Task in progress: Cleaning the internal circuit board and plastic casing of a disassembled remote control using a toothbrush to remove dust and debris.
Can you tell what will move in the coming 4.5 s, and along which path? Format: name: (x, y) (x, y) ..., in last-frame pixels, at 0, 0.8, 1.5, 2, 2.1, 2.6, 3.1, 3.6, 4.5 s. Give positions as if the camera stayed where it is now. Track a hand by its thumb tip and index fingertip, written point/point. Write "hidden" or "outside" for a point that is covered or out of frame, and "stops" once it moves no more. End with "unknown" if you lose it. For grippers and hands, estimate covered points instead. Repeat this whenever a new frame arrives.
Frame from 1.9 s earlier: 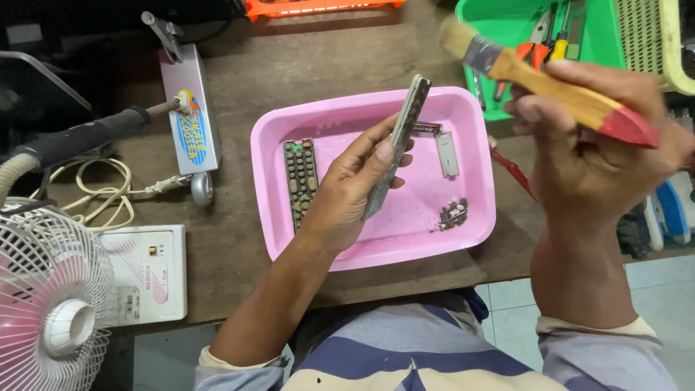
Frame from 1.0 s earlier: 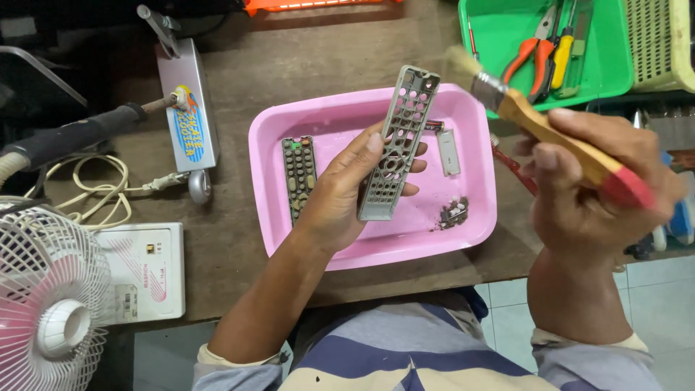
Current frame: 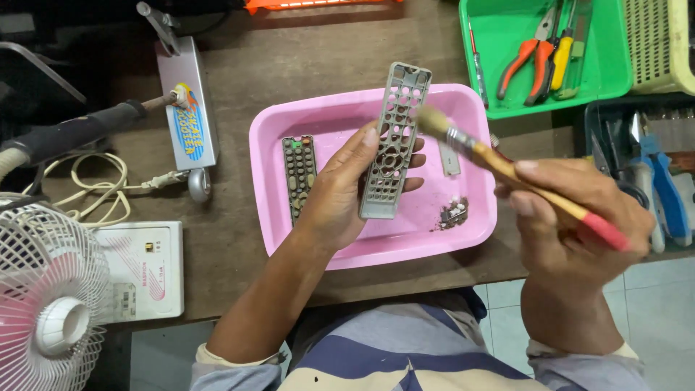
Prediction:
wooden paintbrush with red tip: (519, 177) (515, 61) (491, 82) stops
red toothbrush: (522, 174) (522, 174) (522, 174) (519, 172) (522, 175) (535, 184) (534, 194) (512, 240) (407, 248)
left hand: (375, 136)/(408, 125) (370, 134)/(401, 123) (360, 130)/(398, 121) (360, 130)/(399, 125) (361, 131)/(394, 120) (365, 133)/(395, 122) (366, 139)/(403, 129) (373, 142)/(407, 131) (368, 138)/(402, 130)
right hand: (510, 201)/(517, 176) (516, 82)/(512, 57) (511, 164)/(520, 149) (519, 154)/(522, 154) (516, 154)/(521, 155) (519, 156)/(526, 157) (530, 160)/(531, 159) (514, 170)/(523, 153) (433, 175)/(400, 182)

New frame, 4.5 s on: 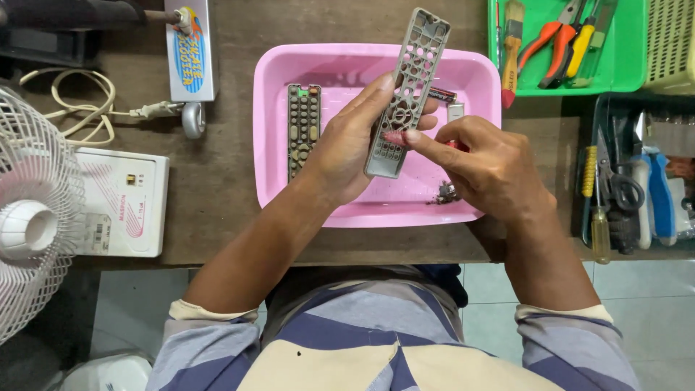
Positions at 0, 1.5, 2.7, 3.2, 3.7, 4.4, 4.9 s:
gray remote control casing: (407, 93) (419, 102) (423, 105) (423, 104) (422, 103) (425, 104) (420, 101)
red toothbrush: (447, 144) (449, 139) (466, 153) (480, 148) (486, 138) (495, 139) (484, 139)
left hand: (387, 82)/(422, 81) (397, 90)/(434, 88) (402, 95)/(435, 93) (400, 93)/(435, 91) (400, 94)/(435, 89) (403, 95)/(438, 95) (397, 94)/(431, 89)
right hand: (446, 136)/(413, 136) (449, 146)/(417, 141) (457, 160)/(416, 149) (464, 158)/(423, 149) (468, 151)/(430, 135) (464, 145)/(433, 134) (465, 152)/(427, 136)

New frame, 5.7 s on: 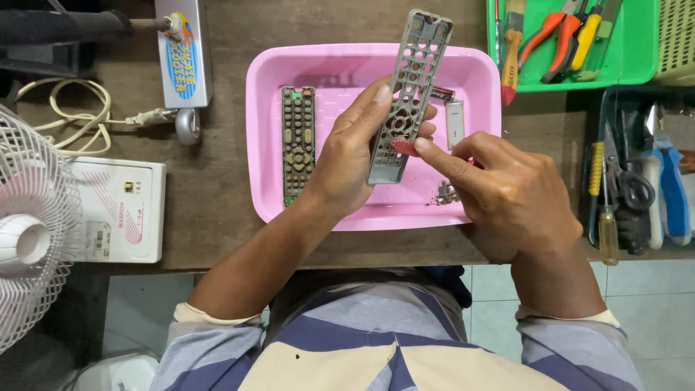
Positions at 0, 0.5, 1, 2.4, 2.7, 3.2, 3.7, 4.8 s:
gray remote control casing: (410, 98) (411, 99) (407, 95) (375, 128) (384, 140) stops
red toothbrush: (454, 157) (461, 154) (455, 155) (451, 169) (450, 196) (432, 195) (440, 215) (430, 199)
left hand: (382, 90)/(418, 84) (386, 91)/(421, 82) (383, 89)/(418, 77) (353, 129)/(392, 102) (362, 141)/(402, 114) stops
right hand: (461, 165)/(419, 146) (469, 157)/(426, 141) (473, 160)/(424, 138) (449, 184)/(451, 155) (455, 207)/(457, 182) (433, 203)/(430, 184) (439, 223)/(430, 200) (431, 216)/(431, 178)

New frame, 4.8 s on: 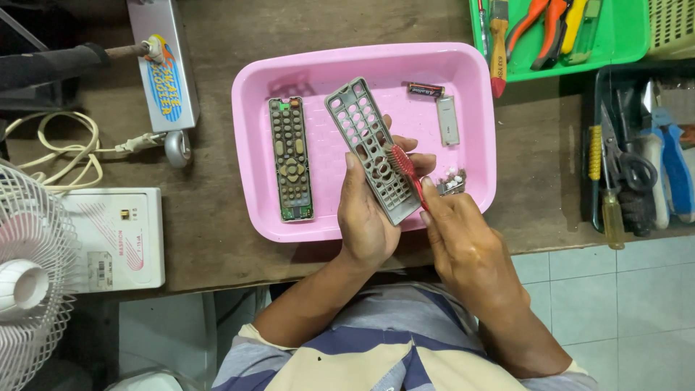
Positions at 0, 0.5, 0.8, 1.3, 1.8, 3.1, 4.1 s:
gray remote control casing: (374, 150) (376, 150) (370, 151) (377, 151) (376, 149) (405, 158) (389, 152)
red toothbrush: (425, 203) (427, 212) (418, 227) (426, 211) (421, 212) (447, 207) (434, 227)
left hand: (349, 157)/(388, 125) (351, 157)/(391, 124) (347, 155)/(388, 121) (349, 155)/(393, 126) (349, 154)/(399, 141) (380, 148)/(433, 152) (365, 155)/(408, 134)
right hand: (427, 220)/(424, 183) (431, 230)/(427, 194) (427, 246)/(417, 212) (425, 220)/(419, 194) (421, 218)/(417, 193) (446, 222)/(439, 194) (436, 242)/(431, 207)

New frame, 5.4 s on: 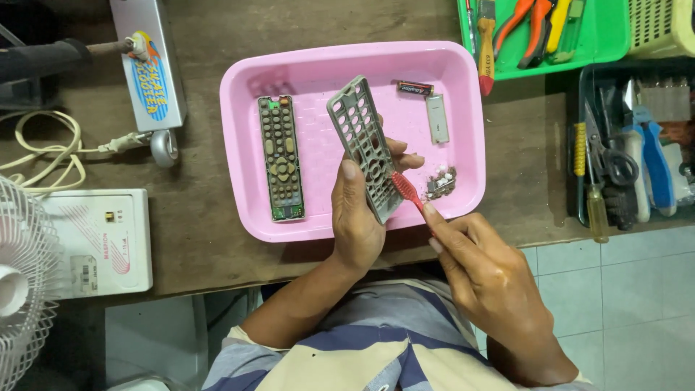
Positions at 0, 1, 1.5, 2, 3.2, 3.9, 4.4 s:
gray remote control casing: (367, 149) (381, 154) (406, 173) (425, 199) (401, 219) stops
red toothbrush: (433, 224) (475, 208) (483, 198) (518, 202) (483, 231) (466, 227) (482, 232)
left hand: (349, 166)/(389, 142) (353, 152)/(399, 125) (374, 166)/(424, 150) (393, 203)/(396, 204) (412, 248)/(413, 199) (412, 252)/(409, 199) (405, 252)/(404, 198)
right hand: (437, 242)/(424, 207) (451, 232)/(456, 205) (462, 217)/(460, 202) (496, 219)/(488, 207) (493, 248)/(481, 222) (482, 239)/(462, 222) (506, 241)/(481, 225)

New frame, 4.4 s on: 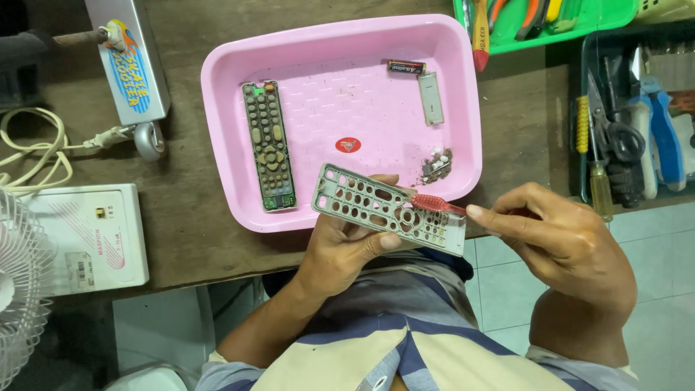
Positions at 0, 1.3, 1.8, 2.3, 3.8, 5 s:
gray remote control casing: (390, 210) (386, 206) (377, 195) (376, 195) (386, 197) (375, 195)
red toothbrush: (476, 215) (491, 218) (477, 210) (485, 217) (464, 228) (479, 227)
left hand: (395, 239)/(393, 183) (394, 237)/(390, 185) (385, 225)/(383, 174) (384, 224)/(384, 171) (395, 225)/(394, 171) (381, 223)/(384, 168)
right hand: (502, 223)/(474, 207) (512, 228)/(486, 210) (500, 224)/(473, 205) (506, 221)/(483, 210) (488, 229)/(461, 220) (500, 233)/(474, 218)

